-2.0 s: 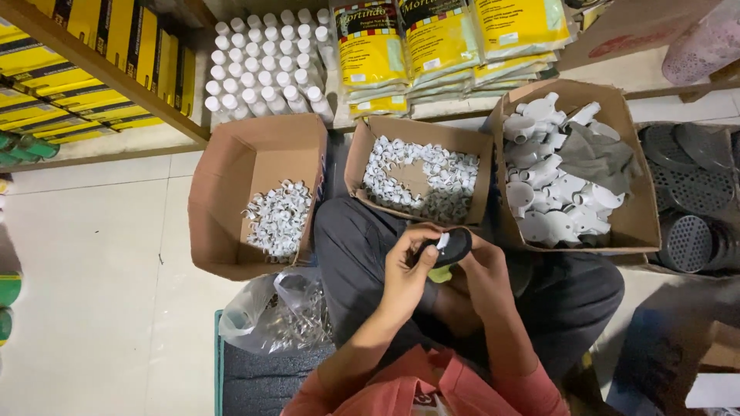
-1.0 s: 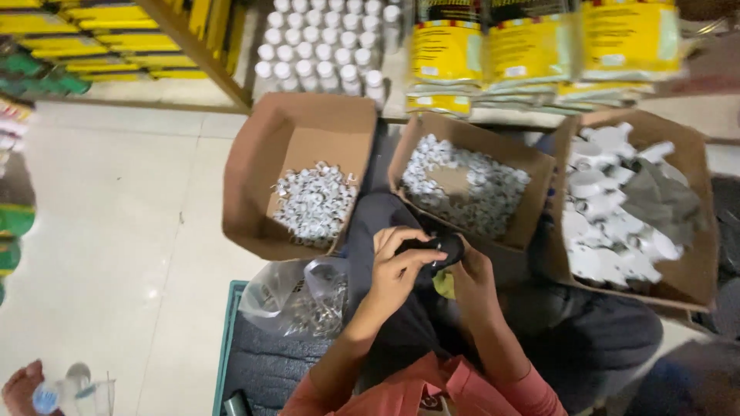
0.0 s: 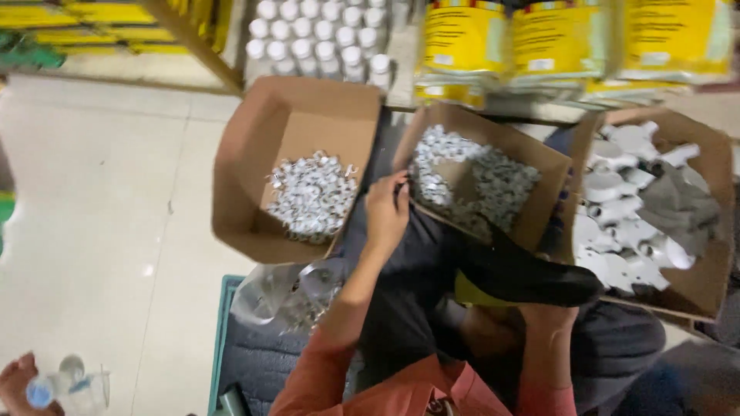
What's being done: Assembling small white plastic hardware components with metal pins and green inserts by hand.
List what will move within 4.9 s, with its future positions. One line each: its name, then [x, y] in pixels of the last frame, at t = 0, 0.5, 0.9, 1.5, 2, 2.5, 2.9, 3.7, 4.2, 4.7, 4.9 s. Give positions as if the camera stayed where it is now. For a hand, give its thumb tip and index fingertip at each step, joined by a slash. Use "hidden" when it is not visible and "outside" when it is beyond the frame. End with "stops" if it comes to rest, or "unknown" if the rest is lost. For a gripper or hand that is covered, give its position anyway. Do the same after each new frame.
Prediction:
black and green cloth: [526, 280] [520, 285] [523, 256] [505, 301] [508, 311] [505, 319] [503, 331] [445, 296] [472, 275] [520, 283] [520, 280]
small white cable clip: hidden hidden [463, 175] [516, 281] [504, 289] [511, 310] [506, 333] [363, 243] [306, 227] hidden hidden
left hand: [405, 186]/[406, 173] [430, 176]/[427, 175] [455, 175]/[458, 174] [497, 272]/[521, 274] [505, 299]/[505, 278] [505, 311]/[503, 308] [510, 327]/[504, 321] [364, 249]/[358, 247] [315, 218]/[314, 214] [422, 180]/[426, 174] [415, 184]/[415, 182]
right hand: [522, 264]/[499, 259] [524, 262]/[510, 250] [525, 244]/[516, 227] [507, 284]/[516, 294] [514, 291]/[507, 289] [515, 301]/[494, 321] [512, 300]/[507, 315] [440, 287]/[426, 287] [461, 264]/[448, 256] [521, 272]/[513, 254] [528, 276]/[523, 255]

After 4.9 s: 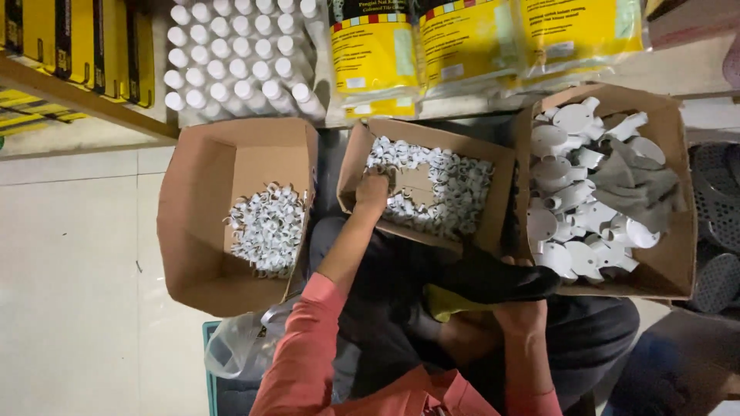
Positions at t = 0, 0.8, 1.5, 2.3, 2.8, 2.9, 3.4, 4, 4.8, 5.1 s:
black and green cloth: [488, 283] [451, 303] [466, 336] [459, 344] [449, 328] [444, 323] [379, 292] [443, 285] [491, 284] [482, 265]
small white cable clip: hidden hidden [458, 308] [453, 327] [449, 333] [437, 331] [326, 297] hidden hidden hidden
left hand: [381, 191]/[381, 189] [445, 282]/[436, 282] [451, 314]/[462, 300] [459, 343]/[460, 336] [436, 328]/[443, 336] [423, 322]/[434, 332] [321, 301]/[325, 304] [297, 260]/[290, 254] [397, 188]/[399, 178] [430, 201]/[431, 205]
right hand: [495, 277]/[487, 256] [456, 293]/[449, 284] [489, 323]/[472, 332] [472, 318]/[462, 318] [468, 300]/[463, 320] [456, 299]/[446, 318] [376, 279]/[375, 273] [454, 260]/[453, 269] [520, 266]/[530, 290] [509, 261]/[510, 273]

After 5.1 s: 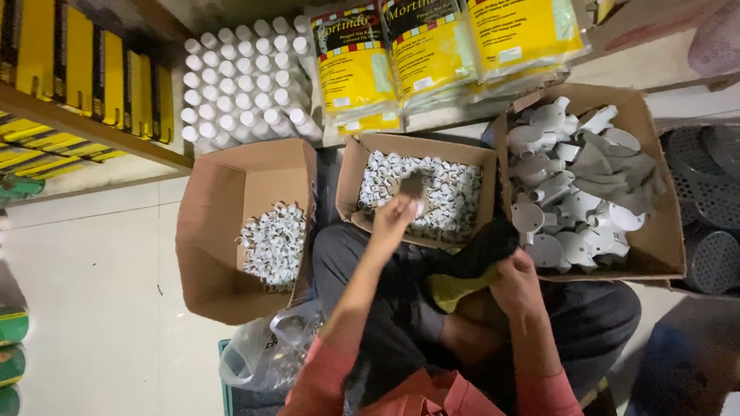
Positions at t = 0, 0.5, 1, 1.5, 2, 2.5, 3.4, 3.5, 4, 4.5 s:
black and green cloth: [472, 260] [449, 310] [448, 315] [443, 320] [428, 317] [401, 289] [488, 278] [495, 281] [500, 277] [500, 273]
small white cable clip: [417, 208] [424, 246] [432, 302] [434, 305] [410, 299] [337, 281] hidden hidden hidden hidden
left hand: [415, 203]/[418, 207] [429, 303]/[440, 301] [435, 300]/[442, 290] [420, 301]/[430, 307] [410, 294]/[411, 297] [327, 279]/[327, 278] [329, 230]/[330, 225] [360, 212]/[363, 207] [403, 204]/[405, 200] [398, 194]/[406, 189]
right hand: [497, 254]/[499, 265] [443, 293]/[446, 282] [453, 295]/[450, 290] [449, 298]/[456, 290] [440, 299]/[421, 298] [400, 274]/[405, 282] [478, 261]/[486, 268] [488, 265]/[495, 268] [494, 272]/[491, 260] [500, 277]/[489, 253]

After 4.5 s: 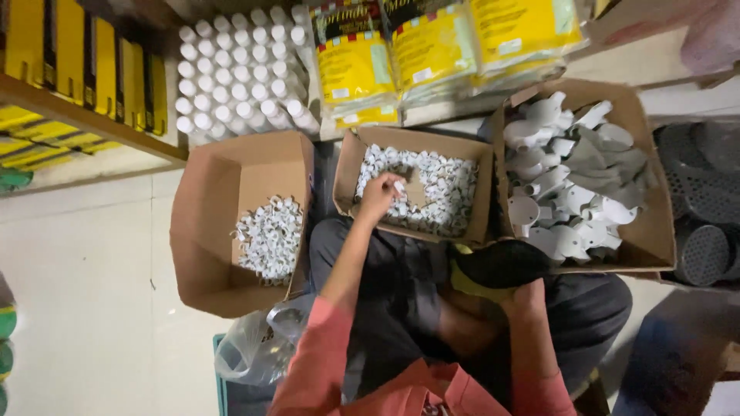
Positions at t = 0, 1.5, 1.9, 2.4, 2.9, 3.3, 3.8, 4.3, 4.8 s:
black and green cloth: [497, 266] [452, 296] [456, 299] [446, 319] [450, 309] [433, 304] [375, 297] [400, 291] [476, 286]
small white cable clip: [399, 187] [434, 286] [438, 281] [439, 285] [419, 298] [425, 303] [350, 288] [249, 281] hidden
left hand: [395, 187]/[404, 182] [430, 283]/[436, 280] [430, 279]/[443, 278] [432, 288]/[434, 275] [392, 297]/[411, 300] [409, 292]/[420, 299] [329, 290]/[345, 289] [250, 271]/[248, 271] [392, 206]/[393, 200]
right hand: [498, 269]/[487, 246] [446, 292]/[451, 282] [450, 291]/[459, 285] [462, 298]/[447, 303] [489, 283]/[481, 279] [446, 272]/[432, 263] [384, 269]/[369, 266] [399, 263]/[393, 258] [523, 269]/[519, 249]

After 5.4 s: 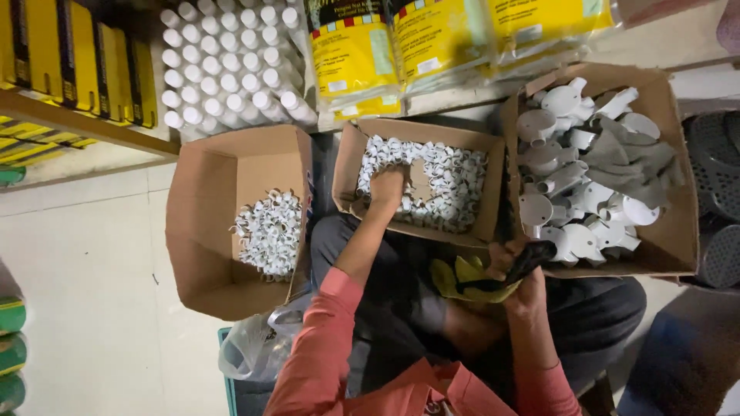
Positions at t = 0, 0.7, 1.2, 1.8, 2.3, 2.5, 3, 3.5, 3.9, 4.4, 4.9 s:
black and green cloth: [491, 275] [449, 309] [459, 334] [457, 339] [454, 324] [448, 324] [387, 309] [375, 310] [407, 305] [501, 281] [494, 263]
small white cable clip: hidden [452, 284] [464, 312] [446, 320] [452, 330] [436, 319] [348, 308] hidden hidden hidden hidden
left hand: [398, 184]/[400, 175] [435, 279]/[440, 280] [460, 322]/[460, 309] [451, 321]/[451, 316] [445, 314]/[446, 330] [428, 301]/[435, 319] [340, 291]/[355, 301] [266, 265]/[253, 267] [400, 286]/[398, 281] [478, 291]/[487, 286] [407, 200]/[404, 200]
right hand: [532, 246]/[518, 248] [452, 279]/[445, 269] [474, 303]/[466, 296] [462, 317]/[446, 314] [460, 302]/[449, 294] [447, 315]/[439, 300] [393, 278]/[383, 284] [367, 280]/[358, 268] [431, 297]/[426, 299] [513, 275]/[511, 269] [493, 244]/[491, 230]

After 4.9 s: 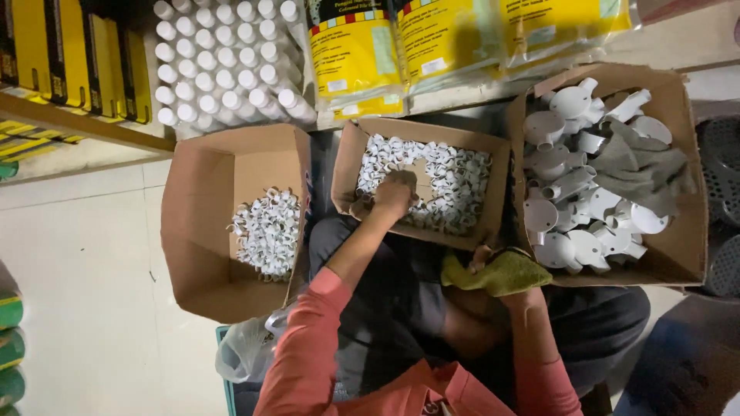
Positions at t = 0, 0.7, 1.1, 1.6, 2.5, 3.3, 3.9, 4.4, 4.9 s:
black and green cloth: [497, 272] [486, 256] [454, 313] [456, 338] [458, 336] [423, 287] [451, 280] [490, 290] [519, 283]
small white cable clip: hidden [426, 207] [434, 246] [449, 323] [468, 334] [399, 324] [253, 285] hidden hidden
left hand: [409, 200]/[406, 199] [421, 212]/[419, 192] [451, 298]/[463, 310] [453, 328]/[452, 311] [460, 340]/[469, 345] [382, 328]/[391, 335] [254, 274]/[249, 268] [395, 200]/[398, 192] [419, 191]/[409, 185]
right hand: [497, 252]/[495, 238] [501, 260]/[492, 233] [463, 282]/[449, 284] [463, 311]/[450, 326] [476, 315]/[469, 335] [449, 286]/[435, 285] [438, 298]/[417, 281] [473, 285]/[460, 260] [500, 270]/[497, 246]

